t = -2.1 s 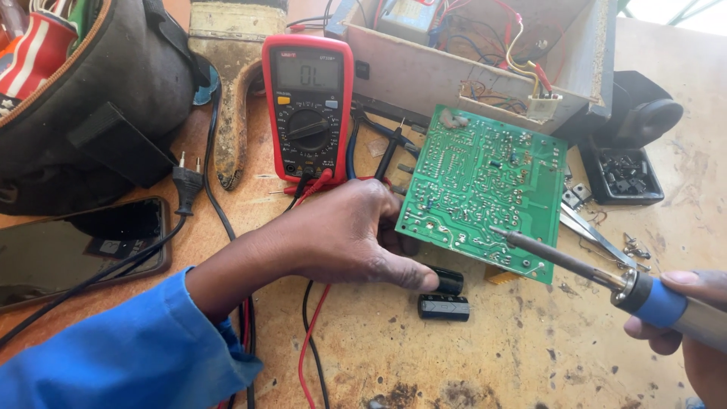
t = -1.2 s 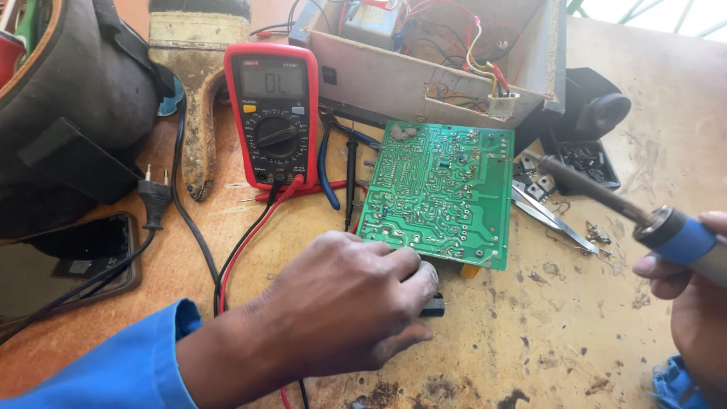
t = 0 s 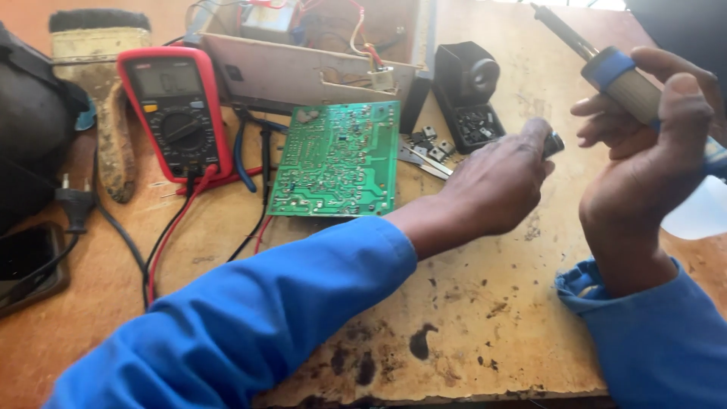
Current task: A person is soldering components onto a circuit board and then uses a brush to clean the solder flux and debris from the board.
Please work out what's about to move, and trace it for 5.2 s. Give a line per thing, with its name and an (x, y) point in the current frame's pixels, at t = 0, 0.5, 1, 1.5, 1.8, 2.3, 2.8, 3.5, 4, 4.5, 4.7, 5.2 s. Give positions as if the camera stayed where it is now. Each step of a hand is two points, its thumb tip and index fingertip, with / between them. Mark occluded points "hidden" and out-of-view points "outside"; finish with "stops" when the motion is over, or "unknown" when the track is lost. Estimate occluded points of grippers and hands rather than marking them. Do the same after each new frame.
blue-handled soldering iron: (608, 70) (594, 76) (588, 89) (595, 98) (597, 97) (604, 87) (632, 62) (490, 62) (505, 43) (453, 65) (448, 69) (446, 80)
green circuit board: (337, 159) (337, 159) (337, 159) (337, 159) (337, 159) (337, 159) (337, 159) (322, 117) (323, 159) (343, 193) (346, 200) (362, 210)
pair of black cylindrical capacitors: (552, 143) hidden hidden hidden (562, 142) (527, 142) (469, 142) stops
left hand: (550, 165)/(539, 157) (564, 126)/(573, 104) (553, 142)/(558, 135) (561, 159)/(562, 148) (565, 150)/(562, 138) (588, 146)/(583, 123) (486, 226)/(533, 200) (372, 195)/(373, 187) (257, 97)/(250, 90) (279, 125)/(288, 128) (288, 135)/(293, 141) (310, 173)/(304, 141)
right hand: (677, 82)/(634, 62) (558, 97)/(584, 70) (557, 101)/(577, 86) (577, 127)/(585, 95) (574, 116)/(585, 91) (582, 100)/(595, 82) (622, 92)/(612, 88) (490, 119)/(501, 104) (487, 109)/(509, 80) (407, 151)/(456, 97) (407, 145)/(451, 102) (407, 146)/(445, 108)

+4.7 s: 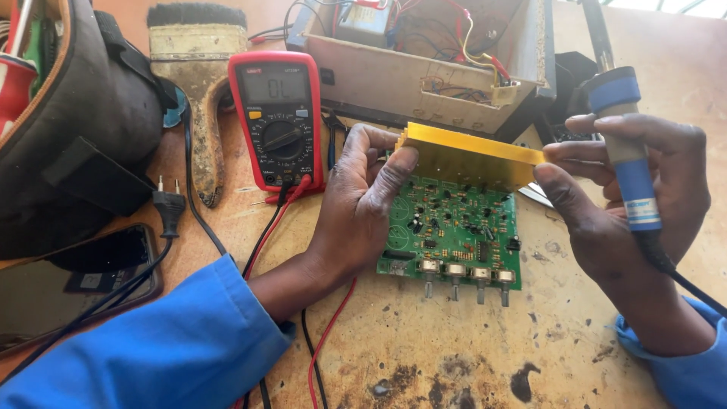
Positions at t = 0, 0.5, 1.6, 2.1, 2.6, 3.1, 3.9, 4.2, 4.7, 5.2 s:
blue-handled soldering iron: (613, 91) (597, 101) (598, 100) (611, 101) (646, 98) outside (530, 150) (509, 154) (509, 145) (496, 156)
green circuit board: (454, 220) (467, 232) (470, 228) (471, 228) (485, 235) (528, 188) (420, 160) (422, 166) (429, 166) (429, 166)
left hand: (409, 151)/(403, 155) (419, 189)/(413, 155) (435, 275)/(436, 278) (481, 320)/(457, 283) (462, 307)/(459, 287) (473, 269)/(466, 234) (428, 226)/(421, 178) (441, 237)/(432, 225) (477, 301)/(442, 306) (425, 250)/(398, 245)
right hand: (537, 169)/(611, 128) (529, 168)/(592, 132) (532, 166)/(588, 133) (537, 167)/(601, 136) (556, 176)/(641, 139) outside (476, 276)/(528, 195) (468, 267)/(511, 202) (480, 242)/(516, 187) (478, 246)/(504, 197)

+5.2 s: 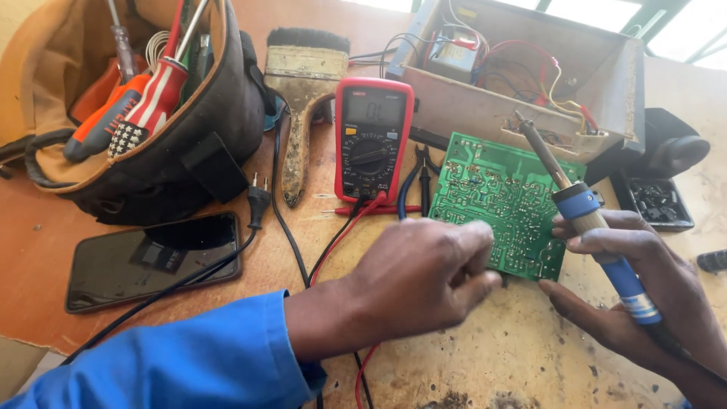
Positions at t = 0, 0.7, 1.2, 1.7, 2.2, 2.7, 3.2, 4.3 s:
blue-handled soldering iron: (576, 202) outside outside (626, 194) (506, 155) (443, 76) (397, 13) (394, 10)
green circuit board: (503, 204) (511, 210) (534, 217) (523, 221) (502, 225) stops
stars-and-stripes screwdriver: (149, 108) (149, 108) (149, 108) (149, 108) (149, 108) (152, 57) (66, 59) (87, 31)
left hand: (493, 283)/(468, 274) (481, 280)/(485, 173) (508, 287)/(509, 197) (485, 291)/(493, 198) (438, 175)/(421, 164) (189, 74)/(153, 47) outside (204, 82)/(158, 72)
right hand: (543, 289)/(580, 244) outside outside/(703, 229) (580, 266)/(613, 225) (473, 237)/(495, 199) (411, 151)/(438, 114) (358, 107)/(393, 50) (367, 103)/(391, 76)

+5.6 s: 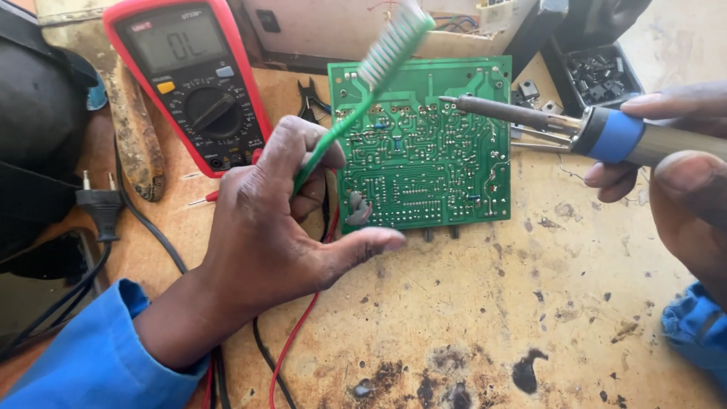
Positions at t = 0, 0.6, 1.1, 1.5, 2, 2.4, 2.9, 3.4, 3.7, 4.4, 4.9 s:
blue-handled soldering iron: (608, 135) (643, 183) (634, 198) (626, 202) (619, 204) (620, 201) (612, 203) (615, 204) (613, 209) (614, 205) (619, 201)
green toothbrush: (350, 117) (369, 145) (422, 157) (454, 206) (447, 206) (443, 206) (442, 204) (446, 205) (449, 222) (451, 219) (454, 233)
left hand: (405, 249)/(325, 178) (371, 221)/(344, 146) (396, 195)/(387, 213) (438, 211)/(429, 245) (427, 208)/(416, 238) (427, 208)/(412, 238) (425, 206)/(415, 236) (431, 209)/(406, 239) (431, 221)/(410, 252) (442, 228)/(421, 263) (443, 228)/(397, 268)
right hand: (675, 165)/(634, 107) (691, 175)/(655, 154) (682, 197)/(646, 169) (677, 211)/(643, 173) (665, 215)/(637, 187) (671, 205)/(638, 179) (651, 221)/(625, 186) (656, 223)/(630, 188) (652, 233)/(631, 198) (653, 235)/(634, 199) (657, 226)/(638, 187)

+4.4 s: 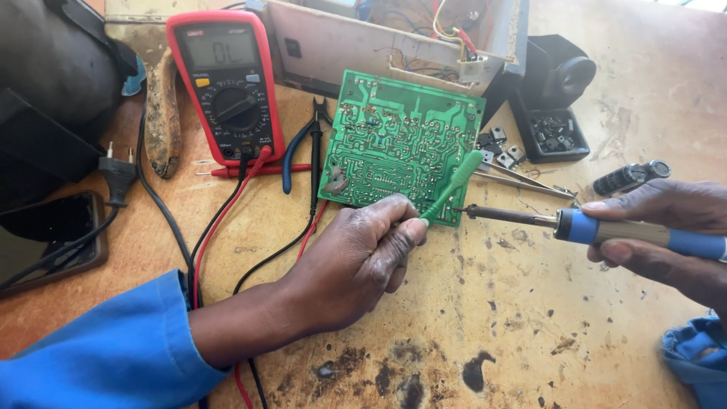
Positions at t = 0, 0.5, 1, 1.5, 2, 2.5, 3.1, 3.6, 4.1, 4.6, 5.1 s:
blue-handled soldering iron: (576, 226) (582, 226) (589, 230) (612, 203) (599, 206) (592, 214) (567, 231) (568, 237) (566, 227) (567, 227) (575, 226)
green toothbrush: (431, 212) (435, 224) (430, 249) (418, 283) (429, 216) (413, 186) (414, 215) stops
left hand: (425, 227)/(405, 255) (426, 228)/(384, 259) (424, 254)/(410, 276) (408, 285)/(365, 309) (415, 223)/(396, 235) (402, 195)/(386, 237) (403, 220)/(369, 245) stops
right hand: (607, 253)/(592, 222) (612, 248)/(598, 214) (616, 247)/(602, 215) (651, 218)/(627, 184) (642, 222)/(620, 186) (636, 224)/(611, 197) (601, 245)/(589, 215) (599, 260)/(595, 230) (609, 228)/(583, 215) (595, 262)/(605, 226) (610, 258)/(624, 216)

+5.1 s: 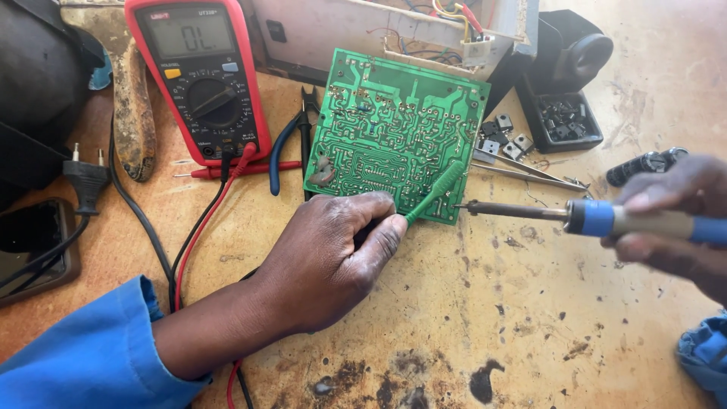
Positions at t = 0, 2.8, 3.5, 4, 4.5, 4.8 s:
blue-handled soldering iron: (590, 218) (595, 247) (608, 240) (617, 235) (595, 239) (594, 239)
green toothbrush: (412, 215) (426, 221) (411, 229) (411, 267) (397, 247) (400, 217)
left hand: (401, 220)/(368, 250) (417, 226)/(380, 264) (402, 231)/(354, 272) (398, 267)/(332, 277) (382, 248)/(317, 259) (391, 221)/(335, 244)
right hand: (628, 252)/(645, 207) (623, 282)/(632, 237) unknown

